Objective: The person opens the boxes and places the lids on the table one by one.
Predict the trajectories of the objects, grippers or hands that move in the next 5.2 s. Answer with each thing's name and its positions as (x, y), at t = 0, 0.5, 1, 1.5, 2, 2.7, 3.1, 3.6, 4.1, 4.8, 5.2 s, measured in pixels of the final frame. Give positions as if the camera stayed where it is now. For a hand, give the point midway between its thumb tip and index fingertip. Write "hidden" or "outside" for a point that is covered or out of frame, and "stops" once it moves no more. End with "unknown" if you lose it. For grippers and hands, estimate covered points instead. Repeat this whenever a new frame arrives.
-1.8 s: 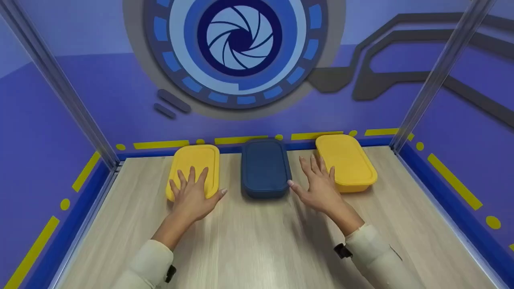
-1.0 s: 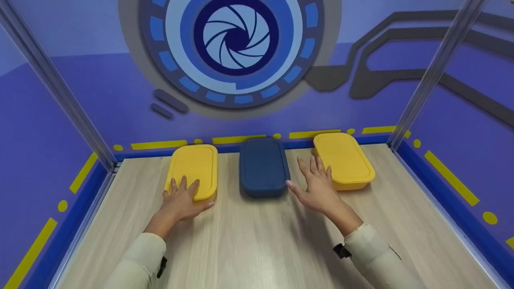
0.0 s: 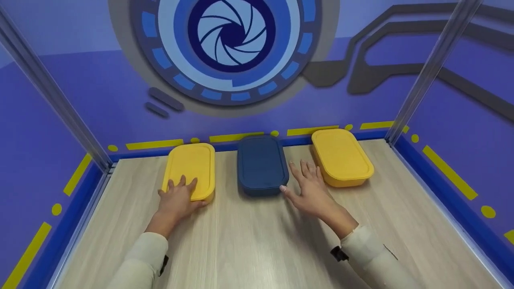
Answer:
yellow plastic lid: (190, 171) (190, 171) (194, 178) (197, 184) (201, 192) (204, 196) stops
yellow plastic box: (190, 179) (191, 179) (194, 185) (198, 192) (202, 199) (205, 202) stops
left hand: (205, 193) (206, 193) (210, 201) (213, 209) (218, 218) (219, 223) (220, 226) (224, 225) (225, 223) stops
right hand: (288, 177) (288, 179) (279, 192) (264, 212) (250, 221) (235, 224) (232, 219) (232, 220) unknown

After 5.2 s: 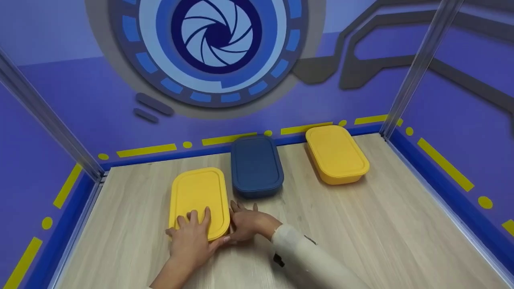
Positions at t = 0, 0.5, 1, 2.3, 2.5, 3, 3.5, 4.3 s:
yellow plastic lid: (199, 202) (199, 203) (200, 202) (193, 193) (188, 192) (182, 191) (180, 190) (185, 187)
left hand: (223, 225) (222, 225) (222, 224) (210, 212) (203, 210) (193, 208) (188, 206) (189, 204)

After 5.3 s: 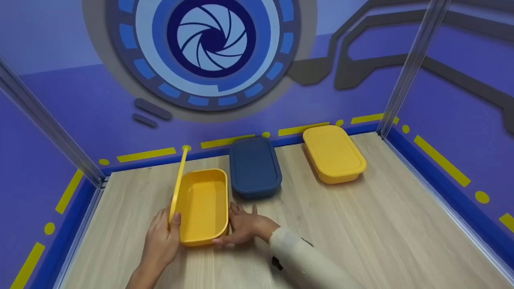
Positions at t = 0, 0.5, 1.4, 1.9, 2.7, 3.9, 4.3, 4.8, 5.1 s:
yellow plastic lid: (177, 189) (175, 189) (166, 199) (166, 200) (159, 200) (151, 210) (153, 214) stops
left hand: (180, 209) (177, 209) (164, 211) (162, 212) (142, 212) (130, 229) (134, 230) stops

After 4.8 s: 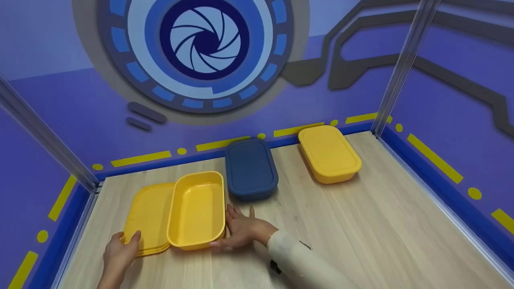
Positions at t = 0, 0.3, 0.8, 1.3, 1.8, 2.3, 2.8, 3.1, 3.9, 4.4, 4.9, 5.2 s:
yellow plastic lid: (150, 218) (150, 218) (149, 218) (150, 219) (148, 219) (148, 218) (148, 219) (148, 219) (147, 211) (146, 203) stops
yellow plastic box: hidden hidden hidden (197, 209) (197, 210) (196, 210) (196, 211) (196, 211) (195, 203) (193, 198) stops
left hand: (133, 235) (134, 236) (129, 235) (133, 230) (152, 239) (152, 256) (154, 261) (155, 256) (159, 244) (157, 235) (159, 233) (159, 231)

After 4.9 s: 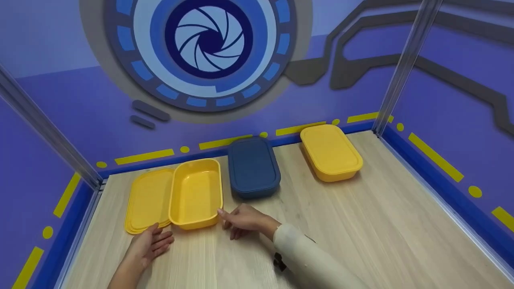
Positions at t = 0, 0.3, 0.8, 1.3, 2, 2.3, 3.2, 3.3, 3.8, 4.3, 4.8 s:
yellow plastic box: (196, 193) (196, 193) (196, 193) (201, 186) (201, 177) stops
dark blue lidded box: (254, 167) (254, 167) (254, 167) (254, 167) (254, 167) (254, 167) (253, 167) (253, 167) (256, 171) (269, 184) (286, 195)
left hand: (163, 230) (163, 227) (184, 226) (199, 220) (197, 208) (196, 211) (214, 226) stops
right hand: (226, 223) (228, 222) (228, 223) (238, 232) (263, 223) (272, 211) (274, 170) (275, 170) (284, 175) (297, 192) (314, 203)

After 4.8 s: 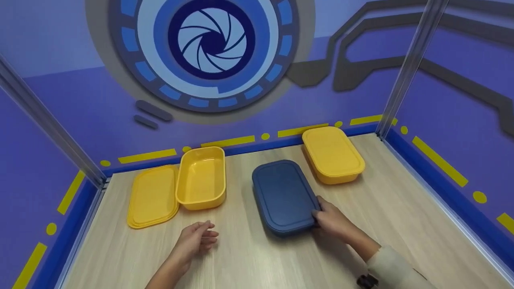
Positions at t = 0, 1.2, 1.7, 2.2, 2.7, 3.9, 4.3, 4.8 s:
dark blue lidded box: (286, 197) (297, 202) (296, 201) stops
left hand: (215, 227) (297, 222) (305, 225) (309, 218) unknown
right hand: (314, 205) (326, 213) (321, 206) (319, 197) (322, 195) (319, 216) stops

